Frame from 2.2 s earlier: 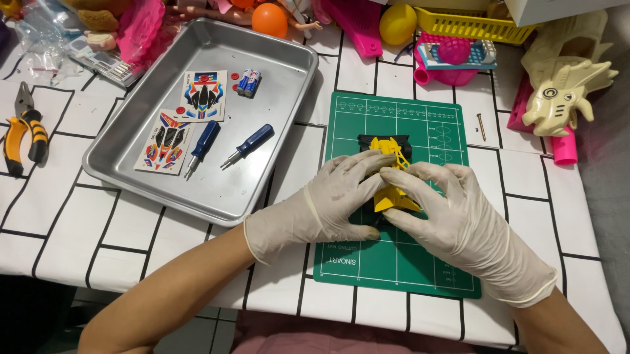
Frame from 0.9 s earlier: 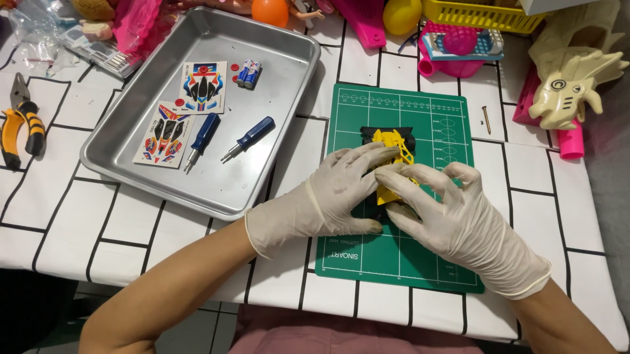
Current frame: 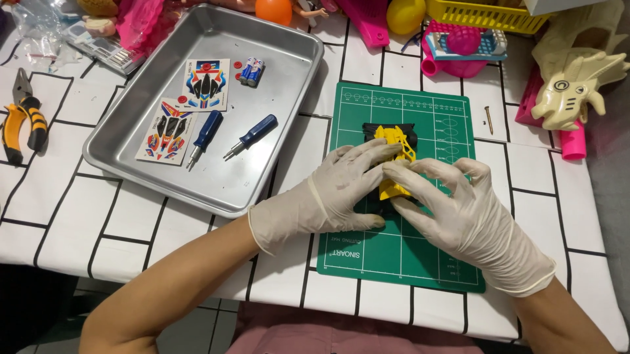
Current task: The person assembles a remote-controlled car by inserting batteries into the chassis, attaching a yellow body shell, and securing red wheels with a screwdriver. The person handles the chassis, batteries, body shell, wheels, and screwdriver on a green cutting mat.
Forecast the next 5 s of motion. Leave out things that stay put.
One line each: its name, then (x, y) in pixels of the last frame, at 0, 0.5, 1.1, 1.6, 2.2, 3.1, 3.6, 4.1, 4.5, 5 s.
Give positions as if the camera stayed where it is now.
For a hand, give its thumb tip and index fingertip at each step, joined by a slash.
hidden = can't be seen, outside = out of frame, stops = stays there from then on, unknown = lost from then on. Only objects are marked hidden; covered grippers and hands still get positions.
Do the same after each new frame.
left hand: (383, 226)/(402, 165) (382, 225)/(404, 163) (381, 225)/(402, 163) (382, 225)/(405, 160) (381, 233)/(400, 152) (172, 73)/(183, 74) (188, 99)/(188, 90) (187, 97)/(187, 87) (211, 85)/(215, 74) (342, 204)/(385, 151)
right hand: (395, 193)/(395, 186) (406, 189)/(398, 192) (406, 189)/(408, 201) (410, 195)/(410, 202) (437, 167)/(429, 163) stops

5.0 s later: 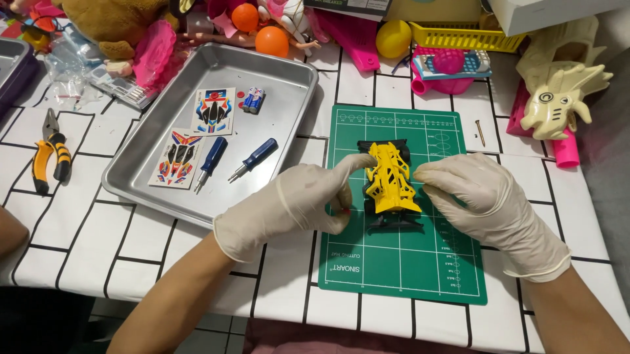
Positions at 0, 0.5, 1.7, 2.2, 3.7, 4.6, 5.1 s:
small red roller wheel: (240, 94) (240, 94) (240, 94) (240, 94) hidden (396, 205) (408, 206)
left hand: (336, 219)/(373, 168) (351, 229)/(394, 161) (356, 234)/(404, 180) (350, 235)/(400, 184) (234, 87)/(246, 78) (390, 209)/(395, 169) (389, 206)/(392, 170)
right hand: (426, 183)/(420, 176) (423, 185)/(417, 177) (414, 197)/(408, 186) (416, 195)/(407, 184) (433, 181)/(427, 176) (394, 214)/(404, 195) (406, 204)/(408, 189)

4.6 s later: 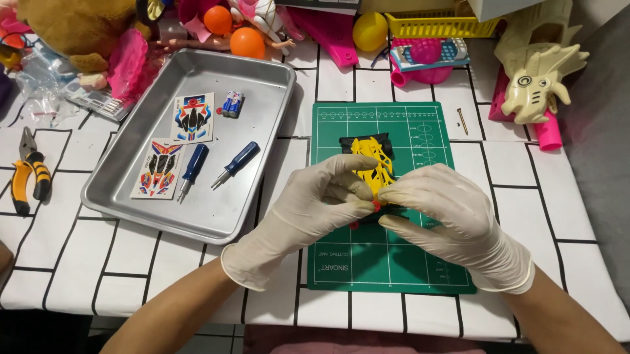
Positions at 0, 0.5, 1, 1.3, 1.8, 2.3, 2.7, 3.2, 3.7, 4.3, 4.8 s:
small red roller wheel: (377, 205) (388, 204) (410, 219) stops
small red roller wheel: (219, 110) (219, 110) (219, 110) (219, 110) (219, 110) (219, 110) (219, 110) hidden hidden (361, 199) (385, 165)
left hand: (373, 208)/(375, 167) (371, 205)/(372, 168) (353, 180)/(353, 155) (350, 178)/(349, 154) (349, 172)/(347, 149) (324, 147)/(316, 120) (190, 127)/(206, 93) (206, 125)/(219, 97) (236, 133)/(239, 98) (361, 198)/(359, 173) (370, 206)/(366, 177)
right hand: (377, 213)/(384, 194) (389, 201)/(388, 187) (417, 224)/(416, 216) (415, 225)/(417, 217) (415, 226)/(417, 216) (415, 228)/(427, 210) (418, 194)/(427, 179) (417, 194)/(426, 178) (416, 189)/(420, 175) (371, 208)/(383, 198) (367, 207)/(375, 204)

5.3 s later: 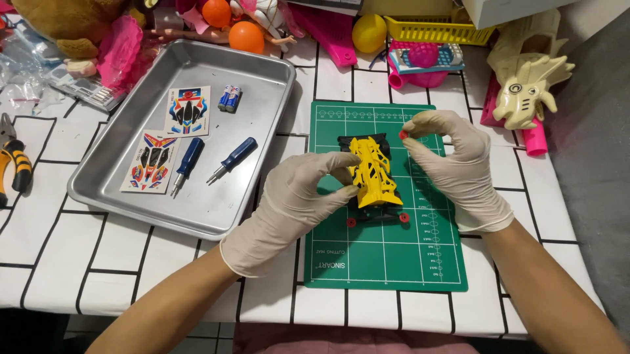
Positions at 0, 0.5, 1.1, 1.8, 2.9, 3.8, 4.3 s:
small red roller wheel: (403, 135) (386, 132) (385, 134) hidden (388, 134) stops
left hand: (358, 184)/(357, 160) (349, 172)/(350, 156) (347, 172)/(349, 155) (347, 173)/(349, 156) (255, 92)/(247, 69) (188, 94)/(194, 92) (214, 82)/(218, 81)
right hand: (401, 135)/(407, 123) (385, 134)/(388, 108) (384, 134)/(382, 112) (386, 135)/(380, 133) (396, 130)/(390, 126) (402, 128)/(396, 125) (400, 128)/(397, 124)

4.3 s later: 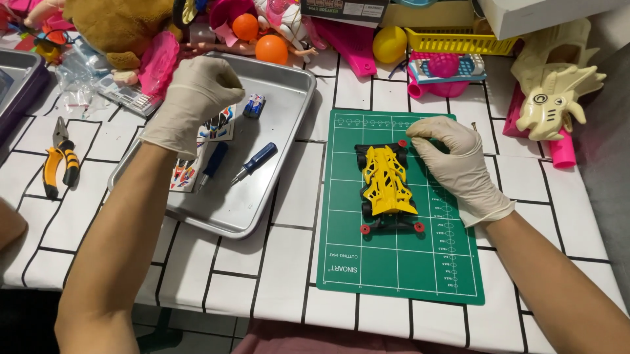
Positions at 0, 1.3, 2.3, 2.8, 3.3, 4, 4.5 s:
left hand: (237, 92)/(241, 91) (354, 152)/(364, 143) (350, 150)/(363, 142) (275, 87)/(278, 71) (219, 118)/(221, 109) (253, 155)/(255, 138) (260, 166)/(265, 149)

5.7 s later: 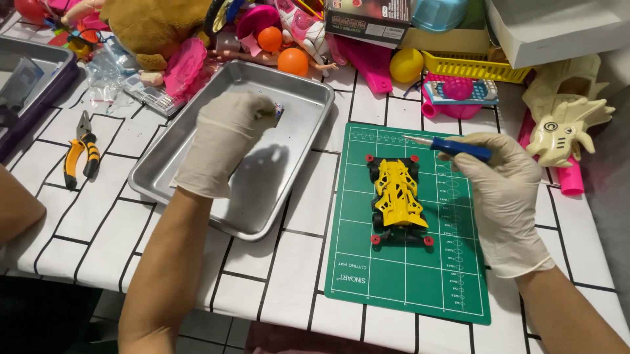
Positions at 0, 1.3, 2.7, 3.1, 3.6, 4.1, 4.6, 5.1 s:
blue-handled screwdriver: (451, 148) (426, 191) (409, 204) (409, 204) (395, 222) (388, 226) (386, 228) (382, 229)
left hand: (276, 119)/(277, 113) (365, 192)/(367, 190) (369, 206)/(369, 200) (363, 203)/(370, 195) (356, 249)/(361, 231) (367, 255)/(362, 237) stops
right hand: (453, 156)/(463, 140) (430, 203)/(455, 183) (416, 208)/(421, 196) (413, 213)/(423, 193) (404, 225)/(400, 205) (396, 228)/(391, 212) (394, 230)/(387, 216) (392, 228)/(385, 217)

